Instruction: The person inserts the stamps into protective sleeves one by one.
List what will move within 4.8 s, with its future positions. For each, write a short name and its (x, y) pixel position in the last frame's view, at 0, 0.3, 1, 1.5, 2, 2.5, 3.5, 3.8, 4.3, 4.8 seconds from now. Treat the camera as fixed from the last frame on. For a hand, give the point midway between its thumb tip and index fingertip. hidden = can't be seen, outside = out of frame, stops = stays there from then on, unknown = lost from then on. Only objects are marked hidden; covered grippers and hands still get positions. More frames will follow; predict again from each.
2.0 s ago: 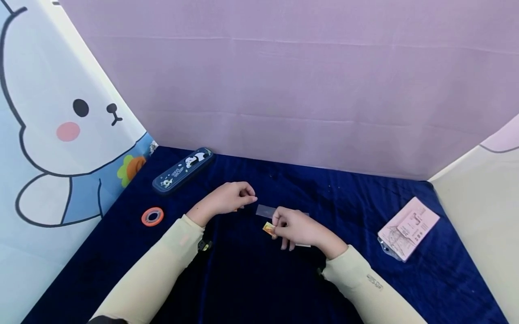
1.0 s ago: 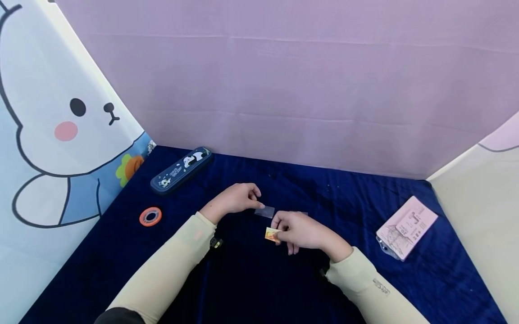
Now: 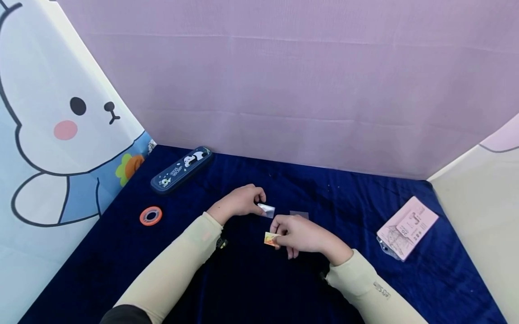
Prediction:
yellow-orange postage stamp: (272, 239) (272, 239) (273, 237) (275, 236) (275, 233) (275, 224) (281, 211) (283, 207) (286, 198) (286, 197)
clear plastic stamp sleeve: (266, 211) (266, 211) (267, 211) (267, 206) (267, 202) stops
right hand: (270, 239) (271, 239) (272, 236) (275, 235) (276, 233) (276, 222) (282, 211) (284, 206) (288, 197) (287, 196)

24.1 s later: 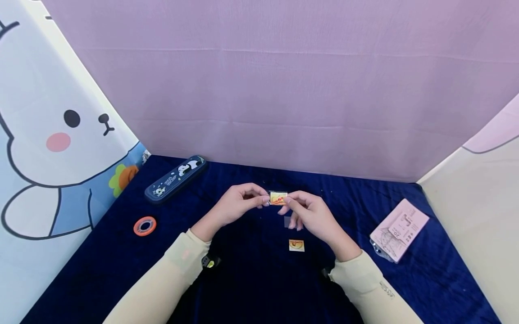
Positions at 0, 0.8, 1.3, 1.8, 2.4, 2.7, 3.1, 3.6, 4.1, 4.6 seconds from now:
yellow-orange postage stamp: (278, 199) (278, 200) (276, 199) (262, 202) (260, 214) (260, 214) (260, 215) (260, 215) (261, 217) hidden
clear plastic stamp sleeve: (276, 198) (276, 200) (276, 199) (262, 202) (260, 214) (260, 214) (260, 215) (260, 215) (261, 217) hidden
left hand: (267, 199) (268, 200) (266, 200) (255, 203) (253, 215) (251, 216) (251, 215) (259, 208) (273, 205) (281, 208)
right hand: (281, 201) (283, 202) (285, 200) (294, 202) (293, 223) (295, 228) (296, 230) (298, 232) (297, 237) (296, 242)

